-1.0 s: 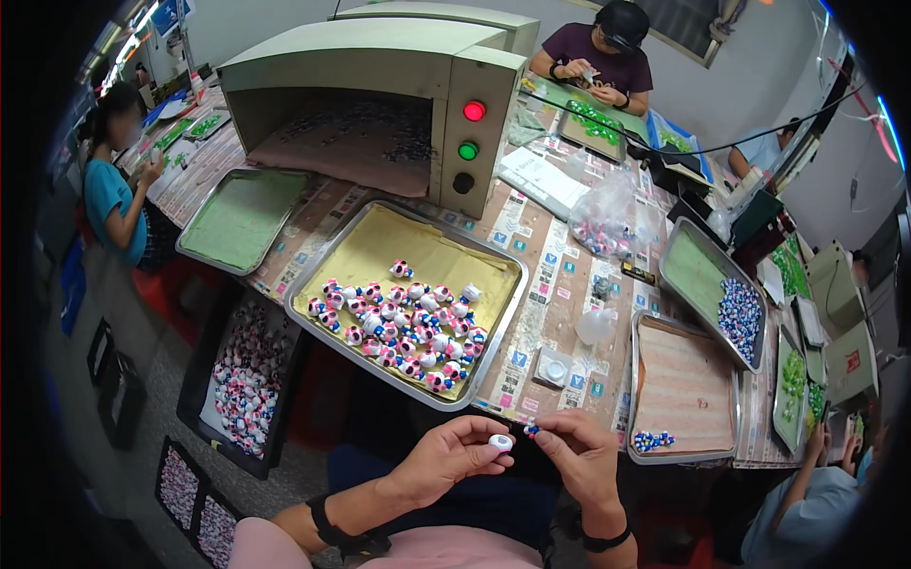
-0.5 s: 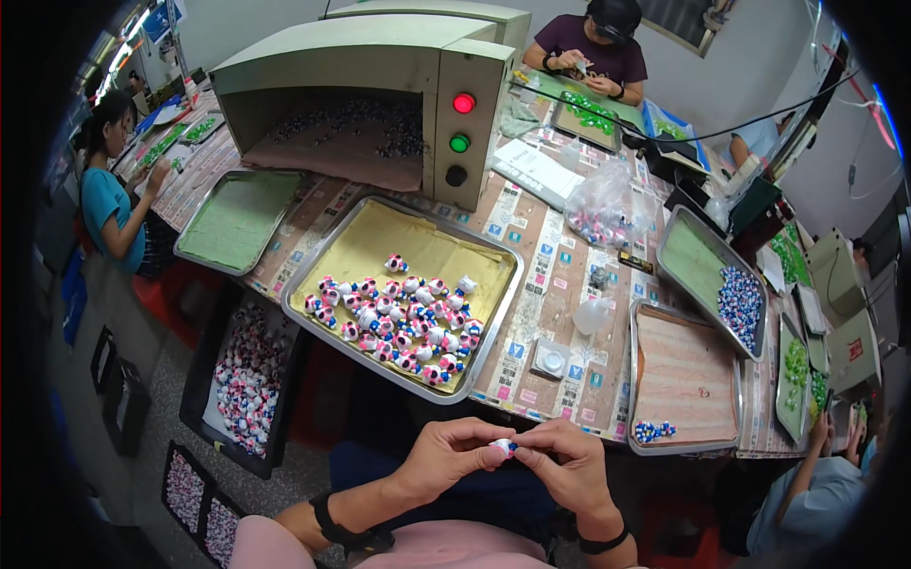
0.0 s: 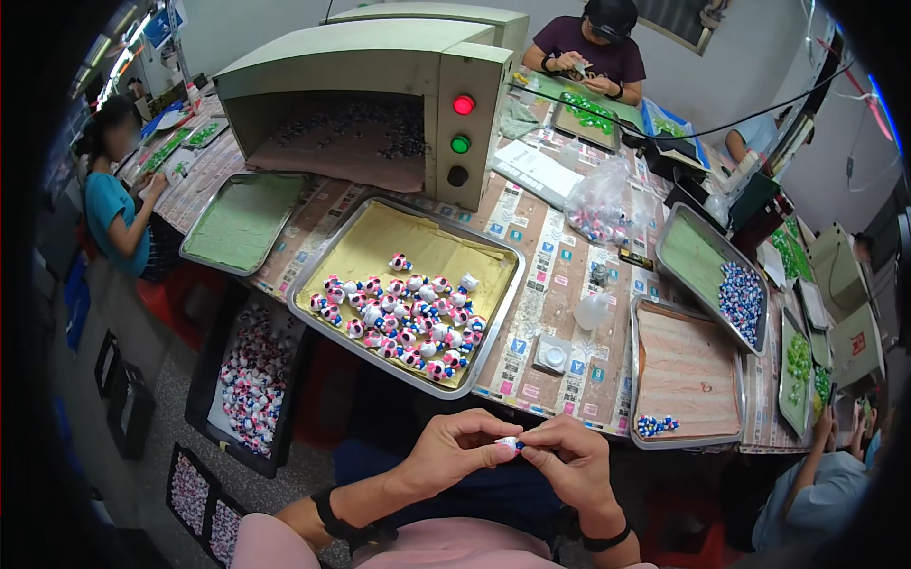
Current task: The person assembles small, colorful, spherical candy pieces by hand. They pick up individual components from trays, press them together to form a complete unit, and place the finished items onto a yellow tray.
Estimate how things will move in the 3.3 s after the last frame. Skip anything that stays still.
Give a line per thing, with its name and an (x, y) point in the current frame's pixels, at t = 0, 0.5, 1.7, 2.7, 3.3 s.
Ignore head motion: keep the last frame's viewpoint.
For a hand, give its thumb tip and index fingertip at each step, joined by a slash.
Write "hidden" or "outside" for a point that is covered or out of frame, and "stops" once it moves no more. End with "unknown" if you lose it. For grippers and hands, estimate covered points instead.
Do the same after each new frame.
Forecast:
left hand: (508, 450)/(518, 429) (496, 460)/(503, 441) (397, 312)/(412, 300) (435, 382)/(439, 358) (440, 384)/(445, 365)
right hand: (523, 451)/(523, 437) (510, 462)/(510, 447) (460, 409)/(471, 370) (454, 391)/(458, 361) (459, 390)/(459, 366)

